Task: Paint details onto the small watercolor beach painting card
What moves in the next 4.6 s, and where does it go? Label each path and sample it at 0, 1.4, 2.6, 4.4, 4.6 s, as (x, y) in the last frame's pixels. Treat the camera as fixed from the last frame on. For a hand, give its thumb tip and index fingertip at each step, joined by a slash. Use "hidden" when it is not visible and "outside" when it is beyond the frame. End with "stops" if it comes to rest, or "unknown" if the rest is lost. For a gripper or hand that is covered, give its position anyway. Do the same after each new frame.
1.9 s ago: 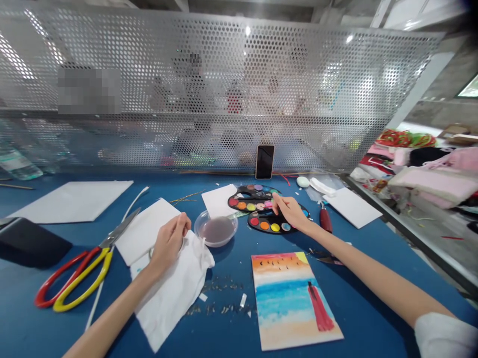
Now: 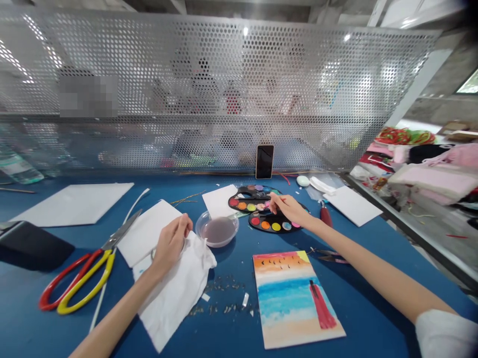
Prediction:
watercolor beach painting card: (294, 295) (294, 295) (294, 295) (303, 290) (303, 288)
thin red paintbrush: (269, 202) (272, 200) (271, 200) (376, 332) (370, 322)
left hand: (188, 215)/(190, 232) (187, 215)/(189, 232) (185, 214)/(188, 230) (278, 251)/(281, 239) unknown
right hand: (271, 192)/(274, 211) (274, 188)/(273, 208) (274, 188)/(274, 207) outside/(365, 341) (409, 349)/(362, 332)

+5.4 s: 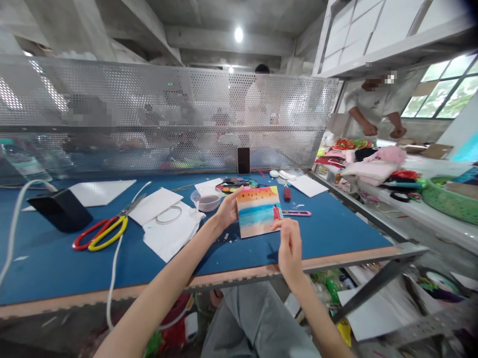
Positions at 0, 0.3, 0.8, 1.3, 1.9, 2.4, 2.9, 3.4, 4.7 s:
thin red paintbrush: (279, 216) (242, 218) (242, 216) (242, 216) (250, 213) (249, 211) (243, 212) (250, 209) (240, 208)
left hand: (242, 185)/(257, 193) (236, 184)/(257, 195) (239, 186)/(258, 195) (240, 187)/(259, 193) (244, 200)/(249, 199) (242, 198)/(248, 192) (242, 198)/(245, 193) stops
right hand: (284, 225)/(272, 232) (242, 232)/(237, 238) (240, 230)/(237, 234) (240, 229)/(238, 233) (246, 226)/(243, 230) (245, 222)/(241, 227) (243, 222)/(240, 228) (244, 218)/(240, 223) (240, 217)/(234, 222)

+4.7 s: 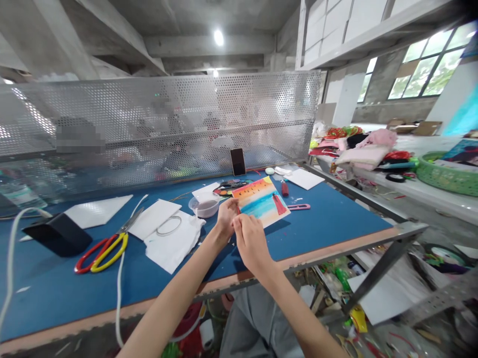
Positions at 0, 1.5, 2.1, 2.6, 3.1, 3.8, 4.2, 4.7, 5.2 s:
thin red paintbrush: (239, 210) (276, 198) (245, 212) (256, 208) (270, 201) (251, 207) (249, 207) (255, 204) (260, 201)
left hand: (239, 199)/(241, 196) (241, 200)/(250, 192) (241, 200)/(247, 194) (241, 201)/(249, 194) (241, 200)/(251, 193) (240, 201)/(246, 194) (241, 200)/(245, 195) (241, 201)/(246, 195) (241, 200)/(250, 192)
right hand: (239, 219)/(235, 225) (277, 201)/(268, 210) (249, 220)/(244, 228) (259, 216)/(252, 224) (273, 207)/(264, 215) (258, 211)/(249, 221) (255, 210)/(246, 220) (260, 209)/(251, 218) (267, 205)/(258, 215)

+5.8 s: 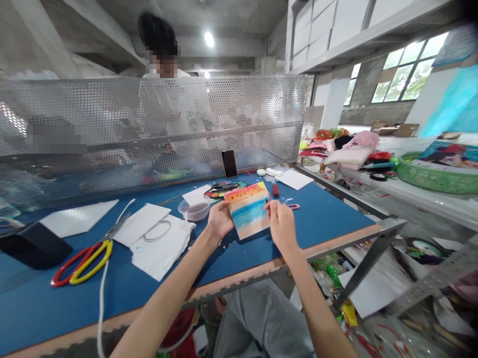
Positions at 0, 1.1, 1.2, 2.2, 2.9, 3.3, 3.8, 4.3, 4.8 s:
watercolor beach painting card: (250, 210) (253, 209) (254, 209) (252, 207) (248, 208) (247, 212) (247, 212) (266, 187) (285, 190)
thin red paintbrush: (268, 200) (249, 206) (250, 206) (231, 218) (304, 211) (287, 209) (279, 194) (294, 174) (312, 165)
right hand: (272, 203)/(262, 211) (252, 210)/(243, 220) (251, 211)/(243, 222) (236, 225)/(230, 236) (299, 213)/(296, 213) (273, 209)/(271, 211) (266, 195)/(266, 201) (282, 175)/(284, 181) (310, 166)/(305, 175)

